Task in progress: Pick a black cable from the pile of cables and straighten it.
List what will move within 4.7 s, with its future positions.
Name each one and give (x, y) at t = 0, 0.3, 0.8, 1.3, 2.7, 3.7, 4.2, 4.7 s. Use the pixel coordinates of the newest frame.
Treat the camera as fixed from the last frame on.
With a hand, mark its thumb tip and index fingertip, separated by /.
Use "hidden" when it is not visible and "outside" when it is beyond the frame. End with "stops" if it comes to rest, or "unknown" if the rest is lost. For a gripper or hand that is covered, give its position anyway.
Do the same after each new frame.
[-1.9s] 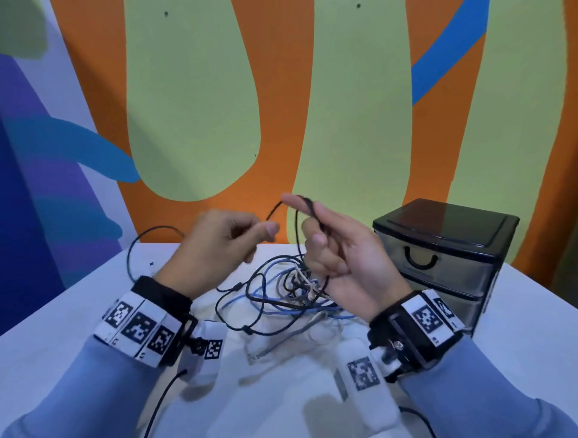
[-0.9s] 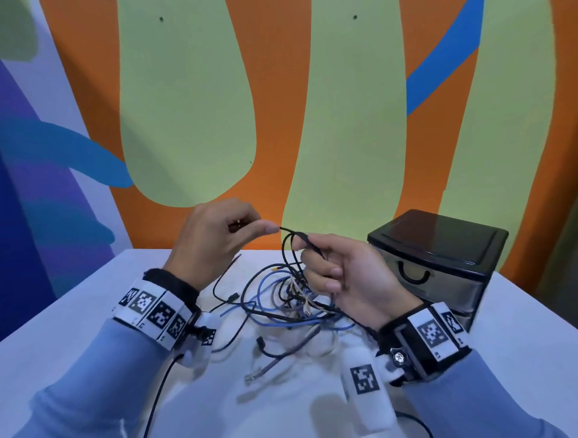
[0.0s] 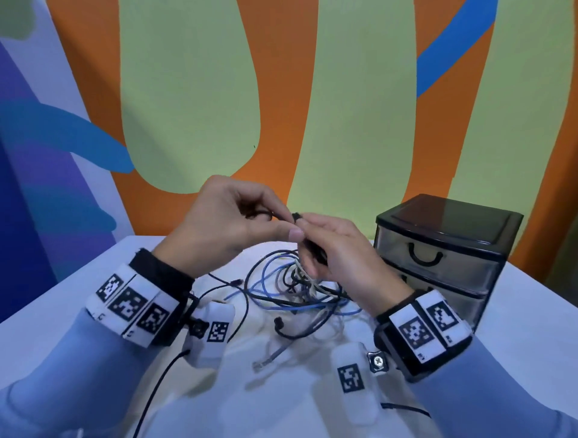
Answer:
thin black USB cable: (310, 244) (309, 226) (319, 237) (314, 221) (292, 241) (309, 229) (305, 230) (304, 232)
left hand: (301, 235)/(288, 228) (275, 196)/(271, 217) (316, 250)/(306, 248) (290, 220)/(290, 245) (306, 204)/(300, 231) (302, 217)/(308, 188) (308, 241)/(310, 189) (307, 227)/(318, 212)
right hand: (304, 220)/(285, 234) (318, 204)/(307, 215) (326, 207)/(307, 209) (329, 194)/(300, 191) (312, 202)/(314, 231) (332, 195)/(324, 229) (324, 196)/(316, 231) (324, 201)/(315, 237)

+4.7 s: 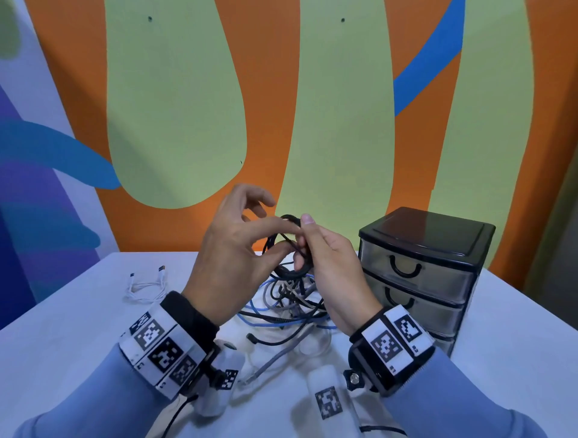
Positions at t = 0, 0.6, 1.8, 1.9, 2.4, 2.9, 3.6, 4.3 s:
thin black USB cable: (289, 247) (292, 245) (298, 239) (296, 239) (296, 240) (304, 238) (300, 236) (291, 245)
left hand: (291, 243)/(302, 228) (271, 221)/(279, 218) (286, 229)/(289, 207) (300, 250)/(294, 211) (302, 247)/(299, 249) (285, 223)/(283, 226) (273, 235)/(289, 229) (270, 222)/(294, 230)
right hand: (307, 217)/(299, 252) (314, 216)/(307, 246) (323, 210)/(319, 247) (322, 212)/(317, 247) (320, 219)/(313, 251) (326, 225)/(314, 242) (320, 215)/(306, 221) (295, 219)/(281, 247)

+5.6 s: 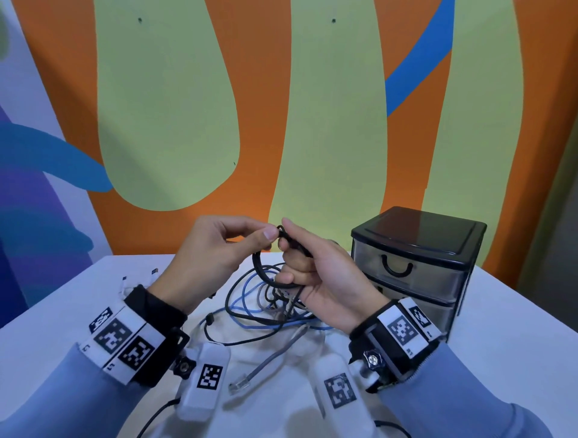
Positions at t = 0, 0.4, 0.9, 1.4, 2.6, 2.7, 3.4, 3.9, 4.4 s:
thin black USB cable: (278, 257) (276, 263) (292, 259) (292, 244) (285, 239) (285, 251) (314, 232) (280, 273) (272, 278)
left hand: (267, 230)/(272, 234) (274, 223)/(273, 251) (279, 242)/(260, 262) (268, 230)/(276, 233) (271, 239)/(275, 217) (268, 242)/(282, 222) (218, 296)/(200, 308) (228, 199)/(234, 194) (269, 272)/(269, 260)
right hand: (285, 218)/(283, 246) (281, 224)/(280, 250) (295, 227)/(293, 248) (308, 210)/(301, 226) (305, 214)/(294, 226) (296, 216)/(287, 219) (331, 207)/(315, 197) (285, 245)/(281, 248) (276, 245)/(261, 251)

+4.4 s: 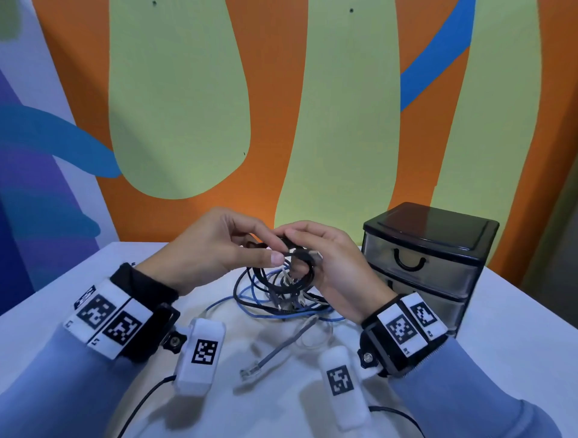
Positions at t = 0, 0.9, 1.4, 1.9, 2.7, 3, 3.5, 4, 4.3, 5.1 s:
thin black USB cable: (284, 267) (281, 240) (276, 247) (313, 230) (306, 242) (294, 242) (283, 253) (275, 249) (274, 243) (309, 237)
left hand: (283, 261)/(282, 250) (279, 237)/(267, 214) (271, 249)/(273, 259) (267, 215)/(263, 221) (274, 220)/(281, 199) (291, 227)/(294, 219) (281, 244)/(277, 221) (265, 234)/(252, 254) (287, 241)/(277, 230) (281, 221)/(287, 220)
right hand: (289, 235)/(274, 240) (305, 210)/(296, 230) (297, 213)/(281, 238) (338, 196)/(332, 217) (322, 208)/(307, 229) (313, 204)/(292, 226) (300, 212)/(288, 230) (282, 236)/(272, 224) (291, 225)/(278, 215) (318, 213)/(315, 216)

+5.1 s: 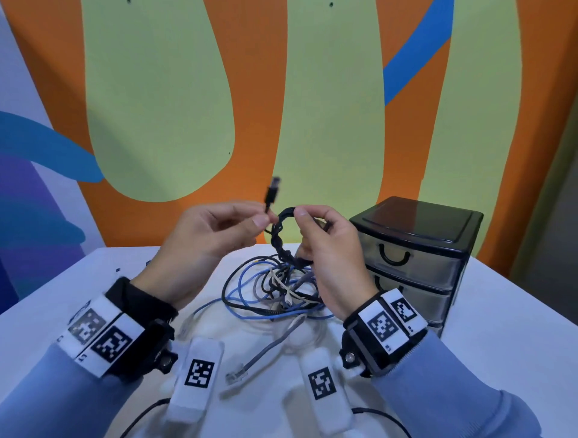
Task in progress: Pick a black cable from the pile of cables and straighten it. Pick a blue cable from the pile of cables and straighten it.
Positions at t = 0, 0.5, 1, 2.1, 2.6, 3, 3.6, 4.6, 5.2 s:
thin black USB cable: (291, 236) (269, 249) (271, 248) (168, 286) stops
tangled bunch of cables: (274, 289) (274, 289) (274, 289) (263, 287) (273, 275) (266, 272) (269, 271) (263, 294) (259, 293)
blue network cable: (257, 294) (257, 294) (257, 294) (257, 294) (257, 271) (252, 268) (257, 262) (265, 290) (254, 294)
left hand: (263, 220)/(270, 219) (262, 246)/(256, 216) (267, 236)/(272, 220) (242, 258)/(219, 276) (200, 318)/(198, 323) (221, 287)/(225, 296) (251, 239)/(261, 228) (256, 244)/(262, 219) (239, 240)/(240, 243)
right hand: (302, 211)/(299, 214) (287, 213)/(269, 218) (295, 212)/(283, 226) (277, 255)/(280, 273) (289, 234)/(284, 237) (290, 224)/(310, 249) (273, 236)/(279, 236) (292, 215)/(283, 223) (274, 259)/(272, 257)

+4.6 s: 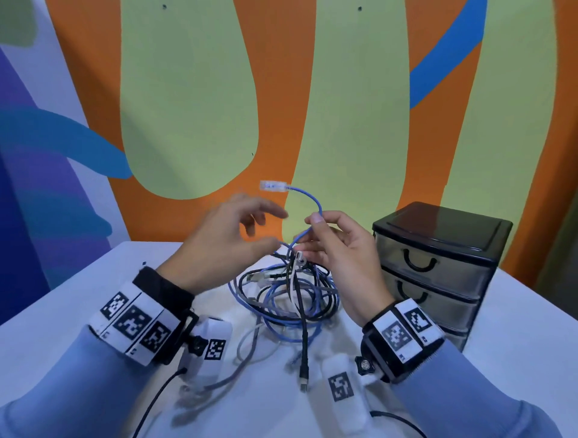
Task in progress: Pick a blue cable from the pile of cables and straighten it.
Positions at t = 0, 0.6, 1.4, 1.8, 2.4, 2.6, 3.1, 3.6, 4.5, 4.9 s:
tangled bunch of cables: (287, 294) (282, 292) (291, 298) (291, 304) (291, 295) (292, 307) (281, 307) stops
blue network cable: (294, 289) (279, 292) (286, 300) (286, 299) (285, 286) (290, 303) (303, 196) (256, 211) (280, 228) (248, 217)
left hand: (281, 244)/(287, 220) (263, 239)/(264, 242) (267, 251)/(259, 248) (274, 251)/(270, 247) (251, 193)/(228, 203) (301, 243)/(298, 238) (271, 222)/(273, 232) (198, 183)/(199, 199) (245, 174)/(248, 194) (146, 155)/(163, 172)
right hand: (317, 217)/(308, 225) (296, 259)/(294, 258) (316, 254)/(309, 257) (300, 250)/(296, 251) (308, 233)/(306, 239) (297, 239)/(296, 244) (331, 211)/(327, 218) (301, 251)/(301, 261) (302, 265)/(290, 250) (295, 268)/(290, 272)

